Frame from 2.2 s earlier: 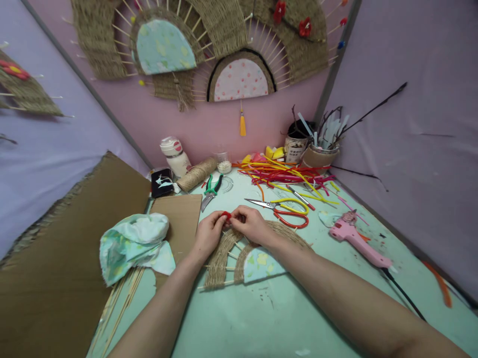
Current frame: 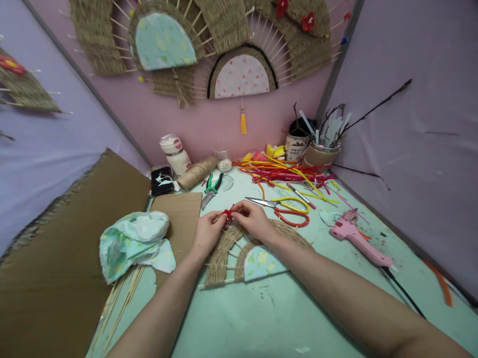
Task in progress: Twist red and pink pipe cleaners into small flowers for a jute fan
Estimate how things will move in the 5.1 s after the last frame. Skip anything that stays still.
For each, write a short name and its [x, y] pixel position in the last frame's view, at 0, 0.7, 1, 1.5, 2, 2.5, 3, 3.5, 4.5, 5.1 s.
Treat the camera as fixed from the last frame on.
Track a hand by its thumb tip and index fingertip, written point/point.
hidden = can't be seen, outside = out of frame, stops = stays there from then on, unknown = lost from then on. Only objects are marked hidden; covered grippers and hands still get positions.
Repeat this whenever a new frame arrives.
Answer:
right hand: [233, 213]/[231, 212] [234, 210]/[232, 211] [234, 213]/[233, 216] [235, 213]/[238, 218] [236, 213]/[240, 217] [236, 209]/[235, 214] [234, 211]/[233, 216] [232, 212]/[231, 216] [233, 213]/[227, 211] [231, 213]/[229, 215]

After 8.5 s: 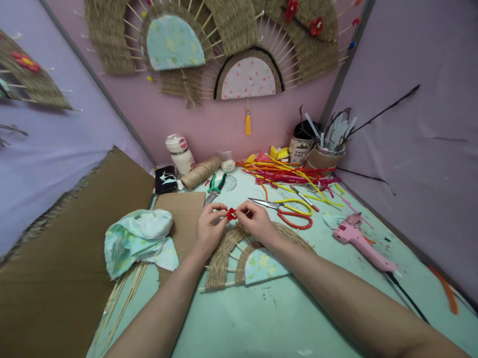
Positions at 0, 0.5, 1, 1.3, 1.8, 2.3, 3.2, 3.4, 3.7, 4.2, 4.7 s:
red pipe cleaner flower: [232, 214] [232, 214] [230, 212] [231, 213] [228, 211] [228, 212] [220, 207] [239, 226] [243, 238] [232, 241] [230, 239]
left hand: [229, 214]/[232, 214] [230, 214]/[232, 214] [229, 214]/[231, 214] [231, 215]/[232, 215] [229, 214]/[230, 214] [227, 212]/[230, 213] [226, 209]/[226, 212] [245, 229]/[247, 227] [246, 234]/[248, 232] [238, 241]/[240, 247] [234, 242]/[237, 248]
right hand: [236, 212]/[236, 216] [237, 211]/[238, 217] [237, 209]/[235, 213] [236, 210]/[237, 216] [234, 212]/[234, 218] [233, 213]/[234, 220] [245, 199]/[240, 201] [262, 215]/[254, 207] [269, 245]/[260, 247] [240, 246]/[236, 249] [238, 244]/[240, 245]

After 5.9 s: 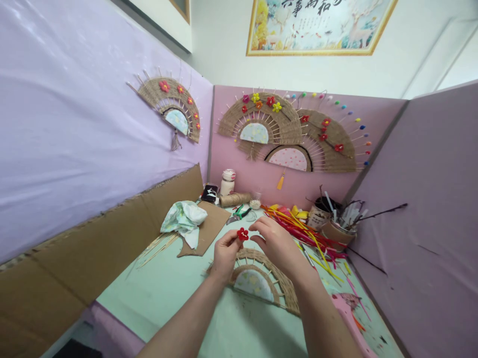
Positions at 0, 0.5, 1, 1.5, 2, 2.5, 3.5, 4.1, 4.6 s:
red pipe cleaner flower: [243, 235] [244, 234] [240, 232] [238, 231] [248, 240] [247, 239] [228, 233] [232, 237] [248, 251]
left hand: [244, 236]/[246, 237] [246, 237]/[248, 239] [243, 233]/[244, 232] [241, 235]/[241, 226] [245, 239]/[247, 227] [242, 238]/[245, 227] [223, 230]/[224, 226] [230, 234]/[232, 228] [247, 243]/[250, 241]
right hand: [253, 236]/[250, 233] [249, 236]/[250, 238] [257, 237]/[255, 233] [251, 237]/[250, 243] [265, 238]/[262, 244] [271, 238]/[266, 237] [317, 243]/[318, 244] [286, 255]/[287, 250] [283, 253]/[285, 245]

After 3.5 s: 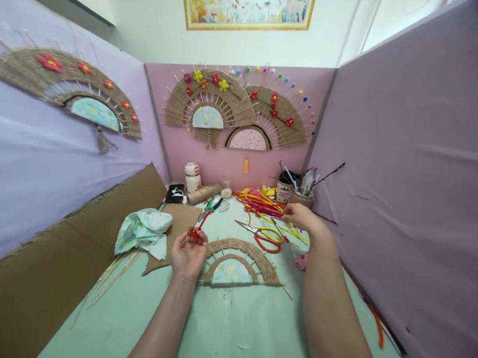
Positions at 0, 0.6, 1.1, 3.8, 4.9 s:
red pipe cleaner flower: [195, 234] [199, 237] [219, 246] [225, 261] [197, 228]
left hand: [188, 233]/[190, 228] [197, 234]/[198, 228] [218, 238]/[220, 235] [226, 252]/[231, 256] [194, 224]/[194, 222]
right hand: [283, 217]/[284, 218] [259, 236]/[260, 231] [257, 235]/[258, 227] [283, 197]/[282, 199] [196, 260]/[199, 255]

